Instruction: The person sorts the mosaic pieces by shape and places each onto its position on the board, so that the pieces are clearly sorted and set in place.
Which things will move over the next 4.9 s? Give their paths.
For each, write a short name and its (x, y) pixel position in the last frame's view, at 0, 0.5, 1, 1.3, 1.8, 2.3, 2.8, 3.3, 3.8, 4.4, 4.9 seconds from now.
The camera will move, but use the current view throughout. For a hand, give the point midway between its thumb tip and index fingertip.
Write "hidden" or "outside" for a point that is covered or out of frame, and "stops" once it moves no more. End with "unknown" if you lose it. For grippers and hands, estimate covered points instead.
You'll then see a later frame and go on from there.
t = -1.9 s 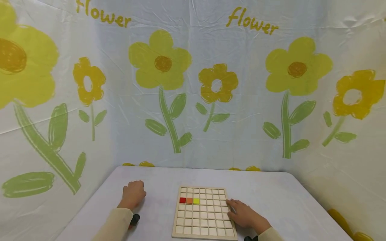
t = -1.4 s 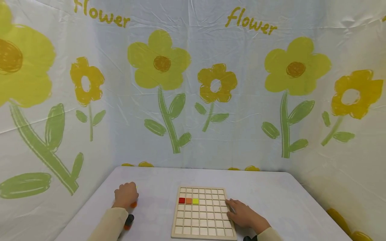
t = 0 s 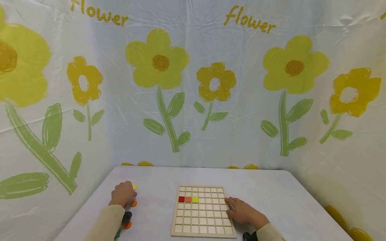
orange square tile: hidden hidden hidden hidden (164, 190) (174, 191) (183, 194) (191, 196) (196, 198) (199, 199) (200, 200)
left hand: (132, 196) (137, 193) (146, 193) (152, 193) (163, 193) (174, 195) (184, 197) (191, 199) (196, 200) (198, 201) (200, 203)

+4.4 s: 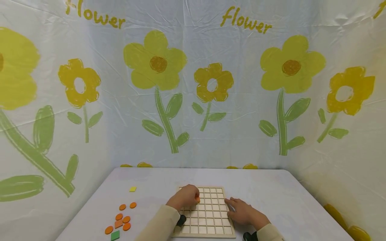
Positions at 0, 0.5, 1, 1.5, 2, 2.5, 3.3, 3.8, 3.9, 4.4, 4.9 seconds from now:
left hand: (197, 202) (199, 204) (200, 204) (202, 204) (201, 204) (197, 201) (185, 200) (177, 201) (176, 202) (167, 204) (155, 208)

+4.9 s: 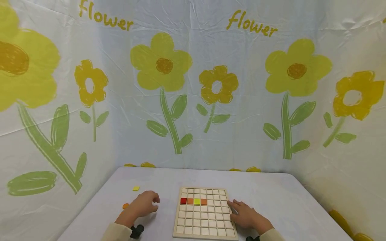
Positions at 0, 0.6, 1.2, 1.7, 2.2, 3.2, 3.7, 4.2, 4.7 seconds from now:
orange square tile: hidden hidden hidden hidden hidden (125, 212) (133, 209) (144, 209) (158, 204)
left hand: (158, 207) (145, 211) (135, 214) (128, 219) (125, 222) (126, 221) (133, 217) (144, 214) (158, 211)

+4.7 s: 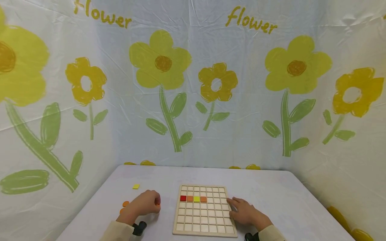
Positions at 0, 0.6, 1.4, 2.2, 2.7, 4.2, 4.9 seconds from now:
orange square tile: (157, 202) (172, 199) (188, 196) (199, 194) (204, 195) (211, 196) (210, 200)
left hand: (158, 209) (174, 206) (190, 202) (202, 200) (207, 201) (213, 202) (213, 199)

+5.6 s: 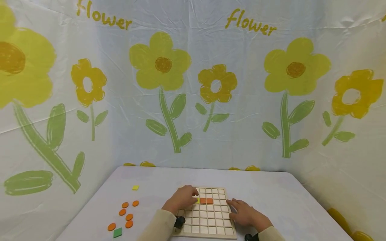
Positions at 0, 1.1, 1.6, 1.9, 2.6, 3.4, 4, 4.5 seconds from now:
left hand: (198, 199) (176, 203) (161, 206) (153, 209) (137, 215) (124, 228) (121, 232) (122, 231)

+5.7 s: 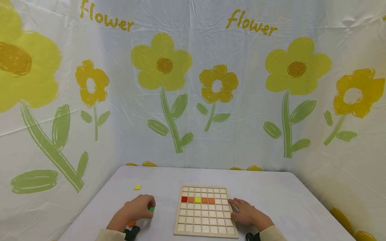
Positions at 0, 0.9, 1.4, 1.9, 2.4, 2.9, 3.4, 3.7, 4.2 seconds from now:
green square tile: (151, 210) (173, 203) (184, 201) (194, 199) (202, 200) (208, 199) (213, 199) (215, 199) (217, 199)
left hand: (153, 213) (175, 207) (186, 204) (196, 203) (204, 203) (211, 203) (216, 201) (217, 203) (219, 204)

